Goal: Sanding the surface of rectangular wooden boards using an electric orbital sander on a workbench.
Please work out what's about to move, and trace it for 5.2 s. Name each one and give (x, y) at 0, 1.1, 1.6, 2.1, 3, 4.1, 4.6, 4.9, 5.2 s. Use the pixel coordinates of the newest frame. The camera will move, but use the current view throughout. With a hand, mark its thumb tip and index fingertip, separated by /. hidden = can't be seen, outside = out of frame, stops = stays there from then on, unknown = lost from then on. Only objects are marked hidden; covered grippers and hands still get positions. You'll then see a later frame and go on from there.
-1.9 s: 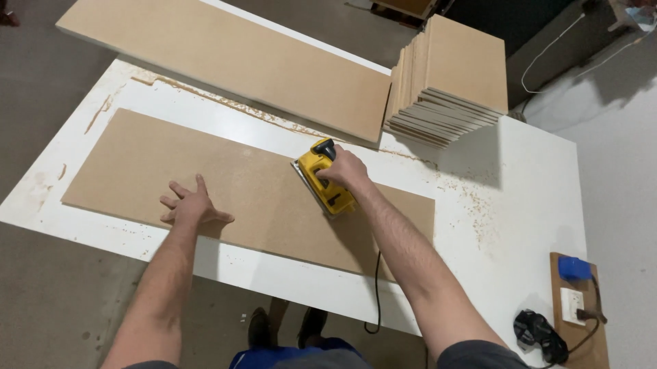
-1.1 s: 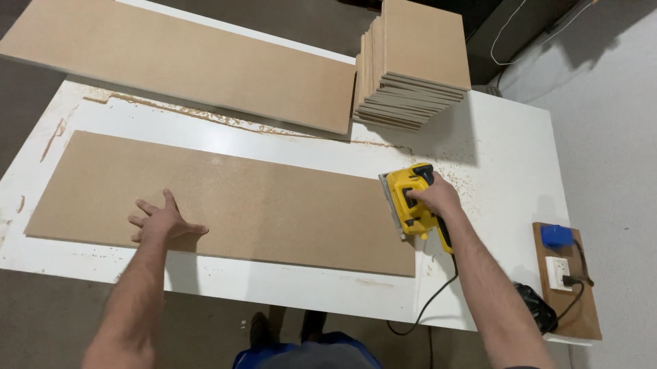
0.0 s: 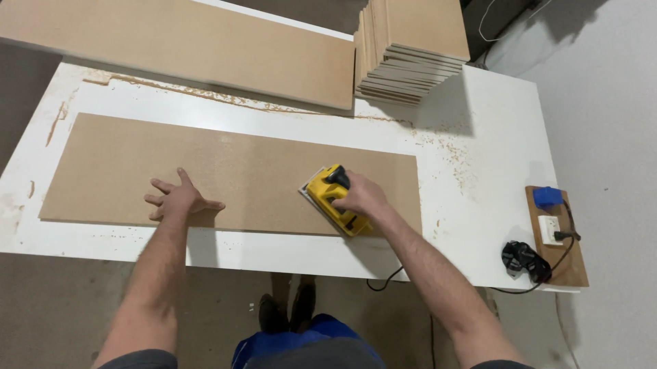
yellow electric orbital sander: (336, 201) (321, 217) (220, 208) (164, 196) (227, 195) (292, 184) (208, 168) (156, 155) (187, 148)
left hand: (224, 207)/(179, 170) (215, 211)/(185, 172) (134, 197)/(99, 170) (112, 204)/(68, 164) (113, 205)/(71, 165) (112, 205)/(69, 165) (117, 206)/(73, 166) (115, 205)/(72, 166) (108, 206)/(64, 164)
right hand: (330, 209)/(340, 184) (319, 225)/(329, 197) (216, 218)/(228, 185) (155, 206)/(171, 174) (226, 207)/(234, 177) (287, 184)/(306, 162) (198, 176)/(214, 152) (148, 158)/(159, 135) (180, 152)/(194, 130)

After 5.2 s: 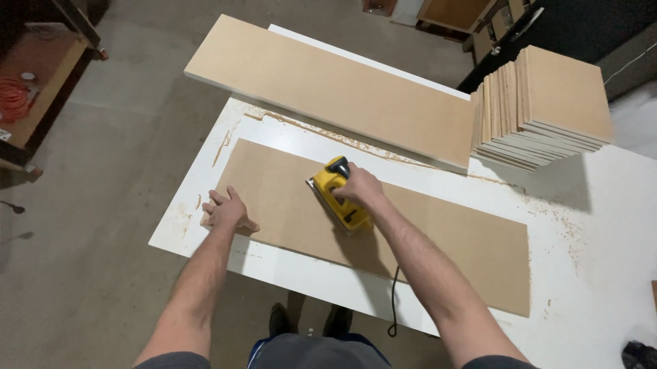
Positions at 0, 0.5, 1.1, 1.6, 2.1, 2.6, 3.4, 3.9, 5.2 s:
yellow electric orbital sander: (339, 195) (428, 226) (331, 191) (334, 175) (428, 207) (388, 188) (336, 171) (427, 208) (301, 162)
right hand: (335, 199)/(344, 179) (426, 225)/(441, 209) (323, 194)/(333, 173) (327, 171)/(338, 151) (420, 201)/(441, 185) (380, 186)/(397, 165) (328, 168)/(340, 148) (418, 202)/(439, 187) (290, 157)/(305, 138)

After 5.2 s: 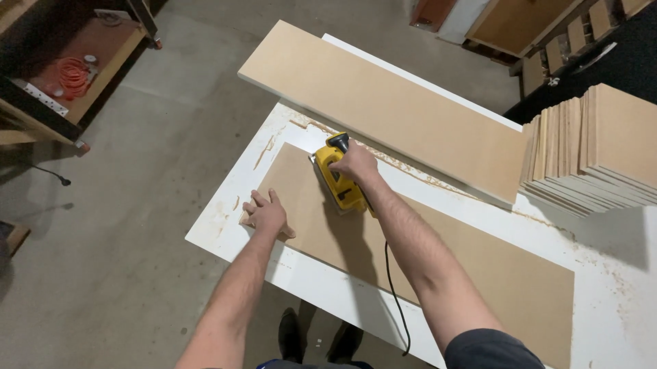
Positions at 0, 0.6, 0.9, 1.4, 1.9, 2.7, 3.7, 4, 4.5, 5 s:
yellow electric orbital sander: (339, 174) (426, 223) (489, 257) (451, 267) (356, 190) (300, 154) (302, 153) (296, 171) (321, 179) (305, 191)
right hand: (329, 168)/(346, 150) (422, 219)/(439, 201) (483, 251)/(504, 237) (447, 269)/(460, 252) (349, 188)/(368, 172) (290, 152)/(308, 133) (291, 150)/(310, 131) (287, 173)/(300, 153) (314, 180)/(330, 159) (297, 192)/(310, 172)

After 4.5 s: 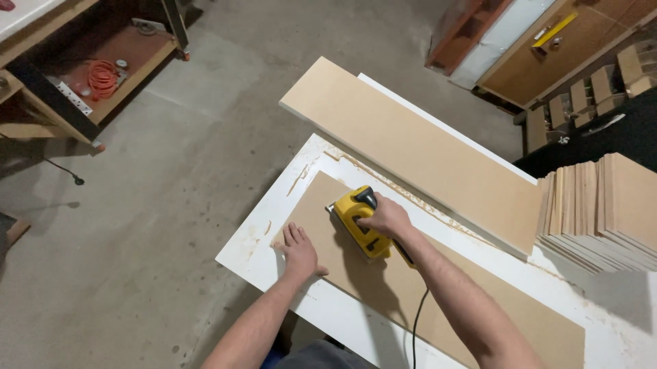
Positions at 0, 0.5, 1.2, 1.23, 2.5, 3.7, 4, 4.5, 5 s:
yellow electric orbital sander: (360, 223) (345, 234) (329, 217) (326, 217) (303, 248) (309, 240) (326, 206) (325, 211) (335, 270)
left hand: (326, 273)/(300, 230) (318, 267)/(299, 236) (296, 265)/(288, 245) (296, 265)/(288, 245) (267, 296)/(260, 276) (266, 296)/(260, 276) (266, 297)/(259, 277) (265, 298)/(259, 277) (263, 287)/(258, 278)
right hand: (356, 224)/(369, 204) (339, 235)/(350, 215) (322, 216)/(339, 198) (319, 218)/(335, 199) (299, 251)/(304, 229) (305, 241)/(309, 221) (322, 198)/(335, 183) (317, 207)/(330, 189) (335, 280)/(340, 250)

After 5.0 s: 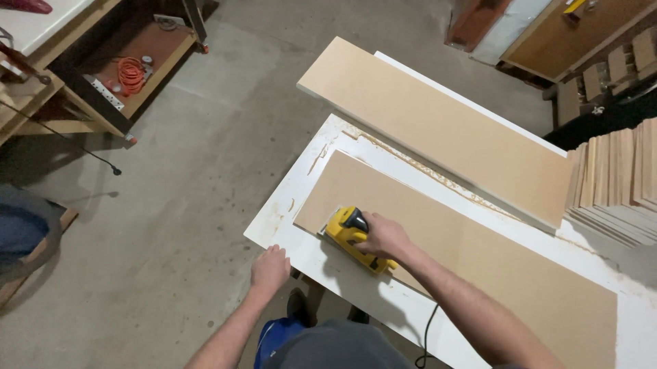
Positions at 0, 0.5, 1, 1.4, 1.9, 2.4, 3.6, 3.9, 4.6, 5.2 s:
yellow electric orbital sander: (355, 240) (370, 252) (365, 253) (386, 236) (361, 196) (360, 182) (328, 226) (356, 244) (385, 185) (458, 248)
left hand: (287, 260)/(282, 252) (298, 231)/(303, 229) (299, 231)/(301, 230) (307, 235)/(306, 231) (307, 236)/(309, 226) (305, 241)/(310, 228) (268, 219)/(271, 205) (300, 215)/(305, 204) (340, 247)/(321, 211) (320, 230)/(318, 211)
right hand: (356, 249)/(359, 222) (375, 265)/(377, 236) (368, 266)/(371, 238) (384, 242)/(394, 218) (354, 198)/(367, 179) (350, 180)/(366, 162) (324, 234)/(327, 208) (356, 254)/(360, 226) (380, 178)/(394, 164) (452, 243)/(471, 228)

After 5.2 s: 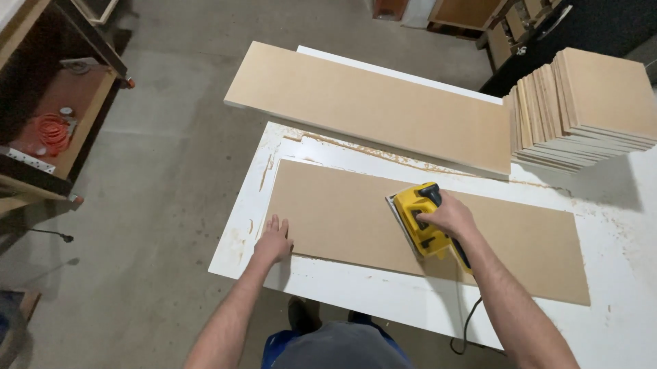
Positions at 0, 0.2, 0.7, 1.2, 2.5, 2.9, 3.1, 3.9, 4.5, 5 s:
yellow electric orbital sander: (422, 220) (388, 231) (308, 245) (388, 256) (448, 200) (539, 220) (571, 228) (520, 272) (384, 256) (440, 265)
left hand: (290, 239)/(285, 221) (279, 230)/(279, 217) (283, 221)/(280, 226) (314, 241)/(284, 213) (331, 246)/(285, 215) (333, 244)/(283, 217) (334, 242)/(283, 218) (344, 244)/(296, 219) (303, 228)/(289, 222) (298, 234)/(286, 227)
right hand: (414, 218)/(430, 198) (385, 235)/(395, 210) (306, 259)/(305, 227) (390, 270)/(393, 238) (443, 194)/(456, 177) (534, 210)/(556, 198) (568, 217)/(591, 207) (518, 275)/(526, 253) (379, 265)/(385, 233) (436, 273)/(443, 243)

